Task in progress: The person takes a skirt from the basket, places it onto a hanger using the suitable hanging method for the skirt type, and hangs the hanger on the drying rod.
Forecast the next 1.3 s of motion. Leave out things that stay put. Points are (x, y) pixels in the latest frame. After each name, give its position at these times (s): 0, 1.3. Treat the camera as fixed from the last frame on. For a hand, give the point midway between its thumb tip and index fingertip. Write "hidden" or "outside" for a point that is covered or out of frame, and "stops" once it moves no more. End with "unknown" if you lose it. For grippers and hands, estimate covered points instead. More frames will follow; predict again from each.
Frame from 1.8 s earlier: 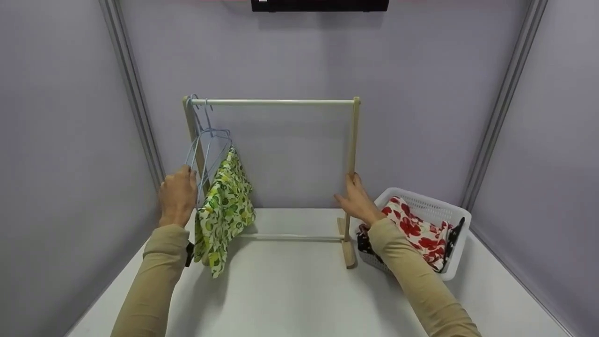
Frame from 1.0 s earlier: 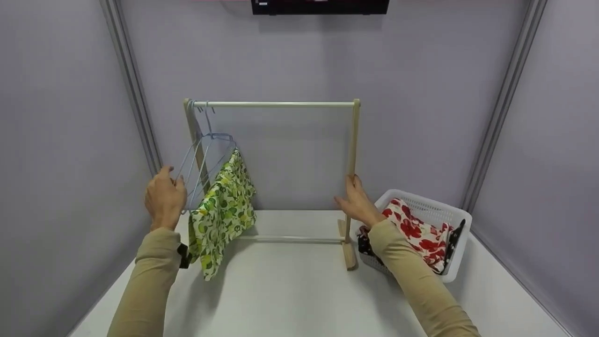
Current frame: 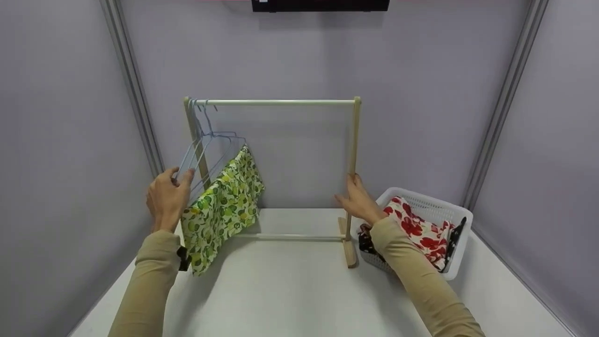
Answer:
white skirt with red flowers: (420, 231) (414, 214)
left hand: (184, 169) (232, 180)
right hand: (342, 184) (371, 228)

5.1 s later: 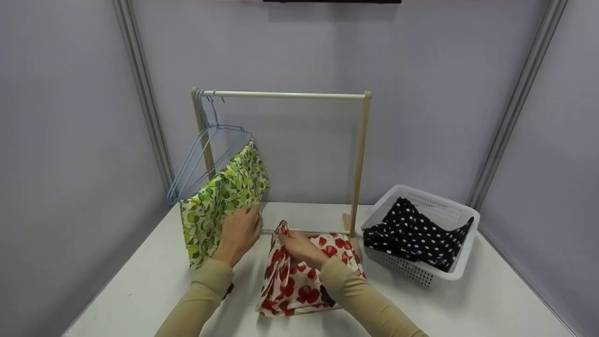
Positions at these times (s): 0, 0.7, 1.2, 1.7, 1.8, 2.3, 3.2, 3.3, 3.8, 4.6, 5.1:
white skirt with red flowers: (307, 275) (292, 279) (291, 276) (295, 278) (295, 278) (292, 259) (291, 270) stops
left hand: (259, 213) (270, 244) (254, 262) (249, 253) (248, 244) (236, 225) (237, 232) (239, 235) (240, 232) (237, 236) (238, 247)
right hand: (276, 243) (283, 263) (307, 292) (322, 263) (322, 246) (315, 199) (315, 257) (313, 255) (315, 262) (326, 263) (327, 259)

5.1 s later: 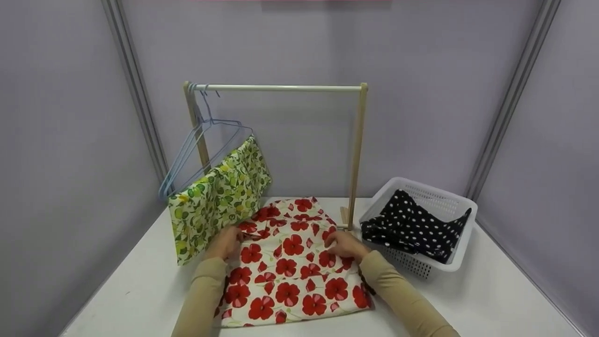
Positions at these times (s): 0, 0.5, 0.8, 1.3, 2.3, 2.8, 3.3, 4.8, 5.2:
left hand: (237, 242) (239, 226) (250, 230) (246, 236) (244, 244) (248, 247) (245, 234) (249, 252) (251, 245)
right hand: (325, 250) (332, 233) (340, 237) (342, 247) (334, 241) (335, 224) (335, 230) (312, 283) (311, 279)

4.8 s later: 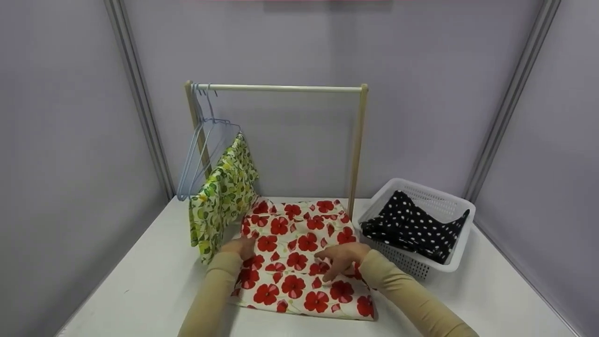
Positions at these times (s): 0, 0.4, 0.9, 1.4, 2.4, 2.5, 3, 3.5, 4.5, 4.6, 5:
light blue wire hanger: (199, 148) (199, 148) (199, 148) (199, 148) (198, 147) (198, 147) (198, 147) (197, 148) (191, 136) (189, 139) (197, 153)
left hand: (253, 248) (256, 241) (254, 209) (244, 194) (193, 162) (191, 163) (182, 162) (180, 164) (164, 159) (163, 164) (171, 185)

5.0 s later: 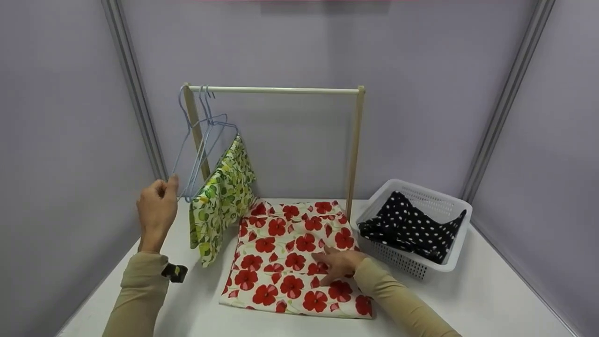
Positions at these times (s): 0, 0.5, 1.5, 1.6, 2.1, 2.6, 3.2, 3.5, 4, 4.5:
light blue wire hanger: (196, 154) (188, 154) (161, 166) (151, 168) (165, 169) (238, 179) (262, 221) (263, 237) (272, 241) (271, 248)
left hand: (170, 186) (170, 185) (125, 197) (114, 197) (120, 194) (190, 196) (241, 221) (245, 232) (254, 218) (267, 215)

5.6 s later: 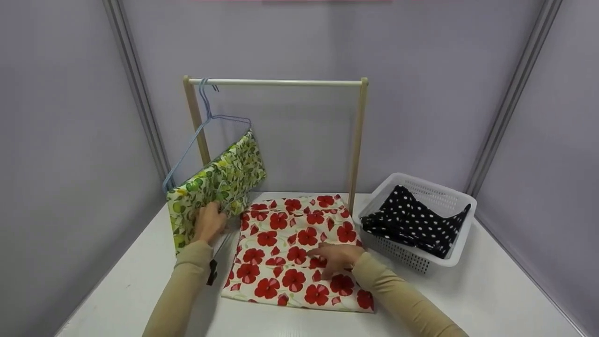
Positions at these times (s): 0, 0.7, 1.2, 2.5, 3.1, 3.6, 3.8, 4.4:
light blue wire hanger: (223, 243) (221, 243) (223, 247) (229, 242) (231, 241) (239, 243) (237, 244) (239, 249)
right hand: (312, 268) (297, 278) (289, 288) (252, 296) (261, 264) (261, 263) (259, 272) (250, 285)

